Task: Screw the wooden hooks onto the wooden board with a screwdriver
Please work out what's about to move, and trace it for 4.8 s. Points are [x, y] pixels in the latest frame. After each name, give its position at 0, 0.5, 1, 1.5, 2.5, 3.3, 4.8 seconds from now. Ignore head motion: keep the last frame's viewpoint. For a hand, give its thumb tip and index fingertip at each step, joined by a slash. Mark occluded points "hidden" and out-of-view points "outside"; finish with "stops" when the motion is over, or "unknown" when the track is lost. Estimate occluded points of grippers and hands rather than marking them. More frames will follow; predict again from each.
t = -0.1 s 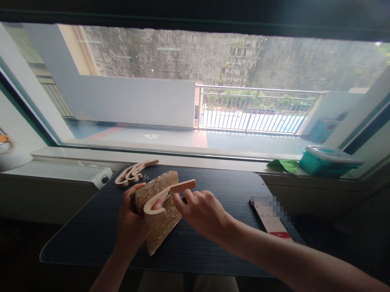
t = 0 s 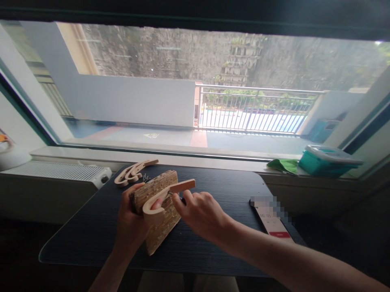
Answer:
right hand: [184, 205]/[177, 201] [182, 204]/[174, 195] [187, 201]/[182, 200] [188, 200]/[185, 201] [187, 203]/[187, 205] [190, 203]/[189, 207] [192, 198]/[189, 202]

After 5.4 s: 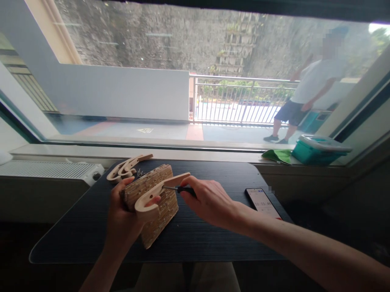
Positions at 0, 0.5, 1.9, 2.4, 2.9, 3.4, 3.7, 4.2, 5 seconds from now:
right hand: [185, 193]/[181, 187] [187, 192]/[183, 195] [183, 193]/[178, 184] [184, 194]/[183, 195] [185, 198]/[174, 183] [183, 195]/[180, 195] [182, 191]/[181, 186] [185, 195]/[184, 198] [189, 193]/[184, 195]

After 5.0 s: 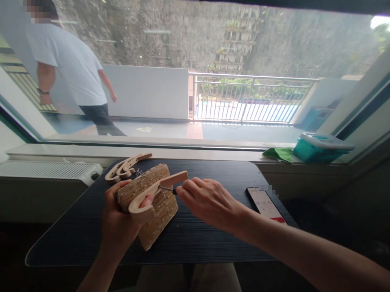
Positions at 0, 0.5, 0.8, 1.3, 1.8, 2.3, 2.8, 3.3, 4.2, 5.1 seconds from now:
right hand: [188, 193]/[183, 196] [183, 194]/[184, 195] [183, 197]/[175, 187] [182, 189]/[179, 188] [180, 194]/[175, 186] [180, 195]/[177, 195] [179, 197]/[173, 185] [178, 196]/[177, 194] [179, 196]/[181, 196] [177, 194]/[180, 195]

